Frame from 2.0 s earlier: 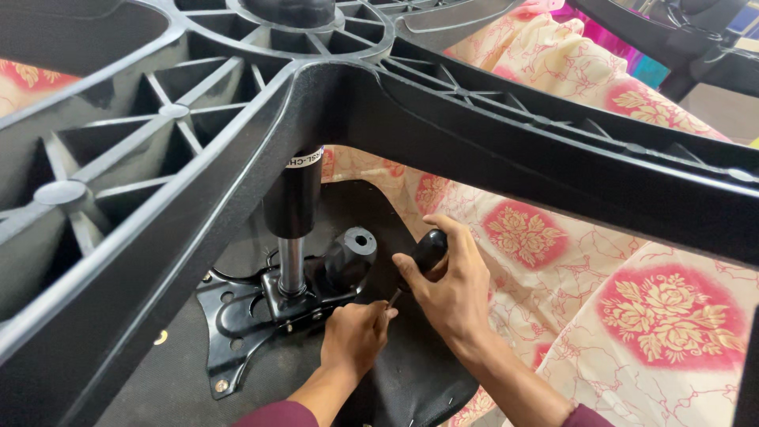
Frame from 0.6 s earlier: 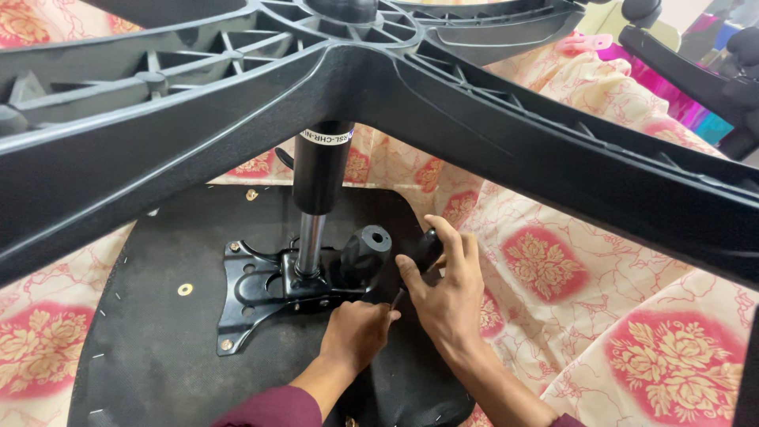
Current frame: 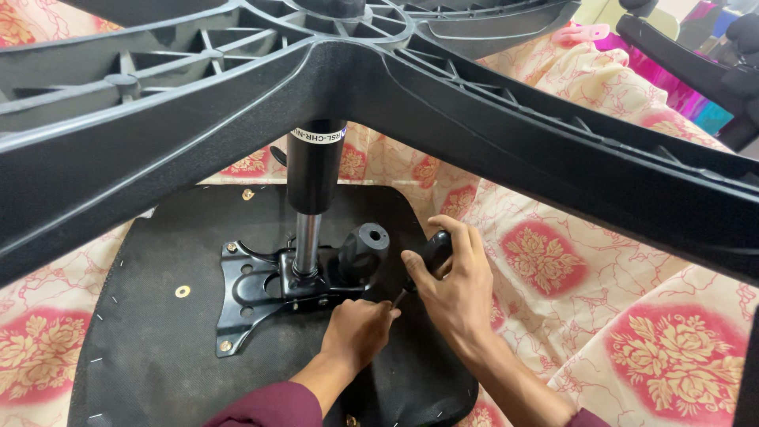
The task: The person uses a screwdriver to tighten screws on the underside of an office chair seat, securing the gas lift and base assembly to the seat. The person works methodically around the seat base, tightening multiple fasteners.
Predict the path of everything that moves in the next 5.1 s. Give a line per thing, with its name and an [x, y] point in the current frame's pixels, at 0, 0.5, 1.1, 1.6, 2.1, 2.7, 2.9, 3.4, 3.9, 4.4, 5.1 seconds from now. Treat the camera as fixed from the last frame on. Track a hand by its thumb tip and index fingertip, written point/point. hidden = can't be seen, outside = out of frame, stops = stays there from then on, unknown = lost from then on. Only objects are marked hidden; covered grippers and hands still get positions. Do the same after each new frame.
black-handled screwdriver: [421, 266] [413, 271] [416, 273] [412, 269] [419, 268] [418, 270] [413, 267] [419, 271] [416, 273] [411, 272] [414, 285]
left hand: [397, 310]/[383, 320] [396, 313]/[383, 303] [390, 313]/[383, 316] [390, 310]/[382, 316] [392, 311]/[382, 319] [395, 312]/[385, 319] [391, 311]/[382, 318] [393, 311]/[383, 319] [393, 313]/[384, 317] [390, 311]/[380, 321] [385, 314]/[379, 323]
right hand: [408, 256]/[436, 224] [400, 264]/[429, 226] [397, 269]/[422, 227] [412, 269]/[425, 217] [404, 259]/[437, 222] [399, 263]/[437, 231] [412, 269]/[435, 218] [400, 260]/[434, 237] [400, 271]/[428, 232] [409, 276]/[427, 225] [405, 279]/[432, 227]

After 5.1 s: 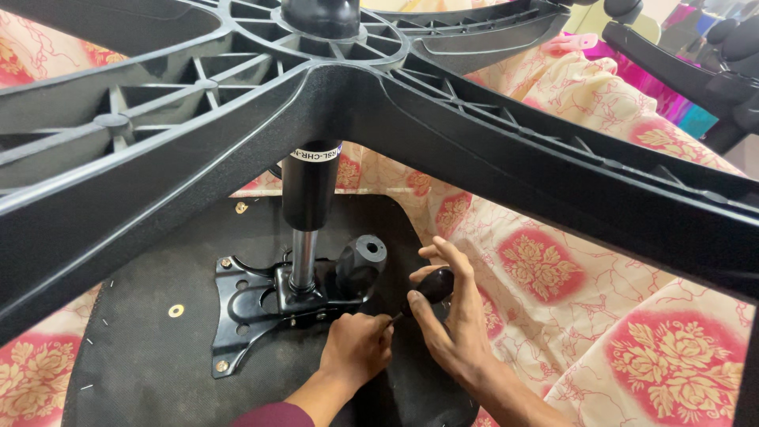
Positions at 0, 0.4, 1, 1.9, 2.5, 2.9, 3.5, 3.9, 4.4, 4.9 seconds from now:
black-handled screwdriver: [420, 298] [420, 291] [411, 294] [411, 281] [419, 289] [416, 286] [412, 283] [412, 279] [406, 281] [413, 283]
right hand: [412, 294]/[438, 241] [408, 278]/[434, 244] [405, 293]/[425, 252] [397, 280]/[432, 240] [408, 280]/[432, 244] [413, 286]/[429, 238] [411, 281]/[423, 249] [397, 271]/[425, 238] [415, 289]/[412, 243] [426, 288]/[413, 250]

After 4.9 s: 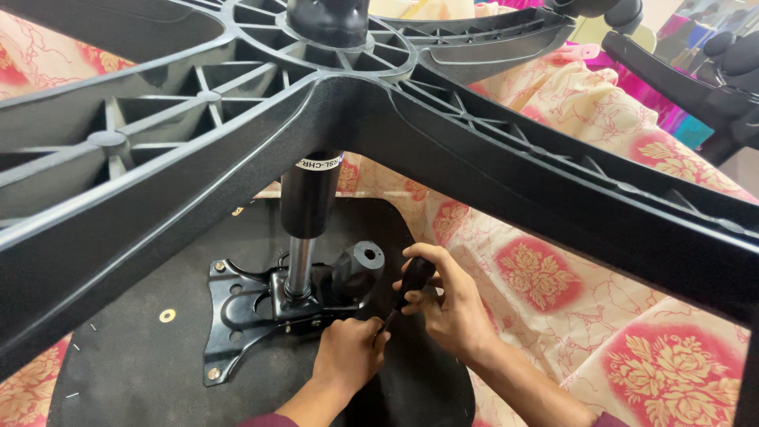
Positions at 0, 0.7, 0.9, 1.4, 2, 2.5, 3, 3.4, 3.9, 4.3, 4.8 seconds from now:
black-handled screwdriver: [406, 289] [405, 298] [407, 297] [407, 295] [403, 323] [377, 322] [317, 308] [304, 301] [299, 296] [281, 294] [240, 324]
left hand: [387, 333]/[377, 336] [383, 333]/[377, 335] [382, 335]/[377, 335] [380, 335]/[372, 337] [377, 343]/[372, 342] [355, 352]/[349, 351] [289, 338]/[285, 327] [284, 339]/[283, 328] [282, 338]/[280, 329] [274, 346]/[273, 337] [242, 337]/[243, 336]
right hand: [419, 295]/[406, 257] [409, 297]/[413, 263] [411, 294]/[420, 259] [407, 293]/[420, 256] [396, 324]/[416, 289] [367, 327]/[387, 282] [306, 310]/[334, 264] [288, 301]/[315, 251] [274, 295]/[304, 245] [248, 293]/[286, 227] [202, 289]/[263, 221]

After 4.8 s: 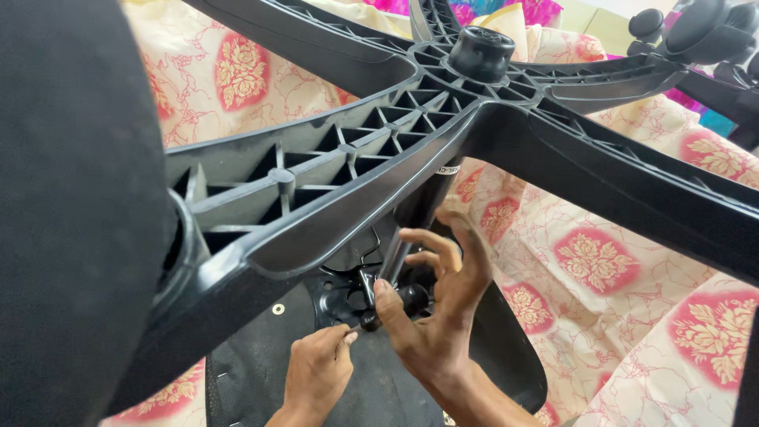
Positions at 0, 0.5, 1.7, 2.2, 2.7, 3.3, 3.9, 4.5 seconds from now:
black-handled screwdriver: [379, 316] [361, 322] [322, 282] [324, 251] [328, 232] [318, 231] [320, 228] [320, 235]
left hand: [352, 333]/[351, 332] [352, 332]/[350, 332] [296, 300]/[299, 299] [301, 282]/[298, 274] [305, 273]/[309, 263] [309, 277]/[306, 261] [306, 270]/[313, 271] [308, 267]/[309, 271]
right hand: [383, 282]/[459, 225] [363, 243]/[423, 164] [328, 249]/[368, 179] [318, 240]/[350, 205] [314, 226]/[320, 188] [300, 227]/[314, 193] [324, 220]/[319, 188] [295, 218]/[313, 173]

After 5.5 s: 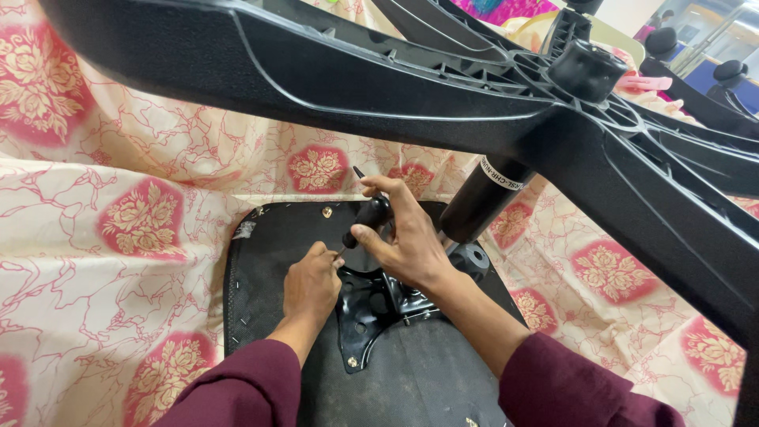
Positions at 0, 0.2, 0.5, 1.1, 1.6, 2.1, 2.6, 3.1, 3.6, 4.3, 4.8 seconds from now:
black-handled screwdriver: [359, 229] [358, 227] [364, 227] [362, 222] [356, 223] [362, 227] [358, 220] [344, 217] [359, 222] stops
right hand: [356, 230]/[370, 184] [366, 226]/[364, 187] [354, 210]/[393, 201] [359, 214]/[383, 181] [361, 218]/[366, 178] [344, 207]/[383, 201] [357, 209]/[377, 177] [358, 217]/[369, 163] [353, 215]/[370, 183] [361, 218]/[352, 170] [353, 216]/[367, 177]

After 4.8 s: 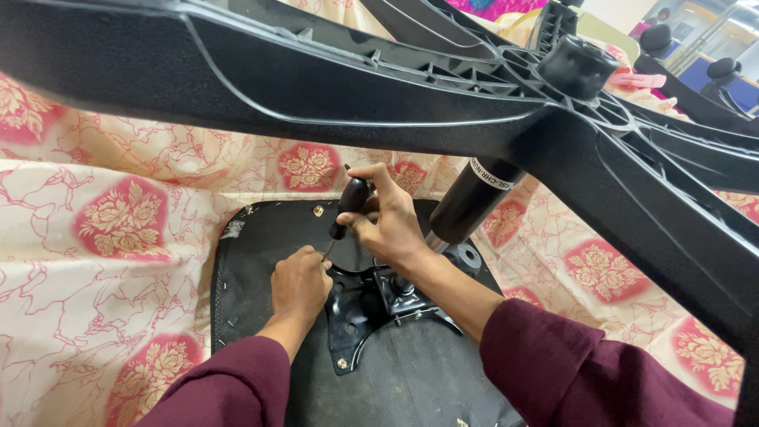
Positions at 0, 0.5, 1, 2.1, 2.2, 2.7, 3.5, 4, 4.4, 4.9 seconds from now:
black-handled screwdriver: [343, 219] [353, 220] [347, 220] [347, 215] [348, 217] [347, 219] [343, 228] [340, 230] [336, 227] [300, 236]
left hand: [326, 261]/[324, 267] [328, 264]/[324, 258] [328, 260]/[324, 258] [325, 265]/[322, 258] [325, 270]/[323, 259] [326, 269]/[323, 260] [331, 285]/[325, 280] [325, 290]/[323, 285] [321, 282]/[318, 278] [293, 261]/[292, 256]
right hand: [339, 217]/[353, 178] [343, 200]/[383, 180] [346, 199]/[343, 174] [347, 212]/[357, 170] [343, 205]/[357, 161] [341, 209]/[357, 171] [335, 222]/[345, 178] [334, 219]/[347, 175] [324, 207]/[347, 178] [315, 190]/[321, 193]

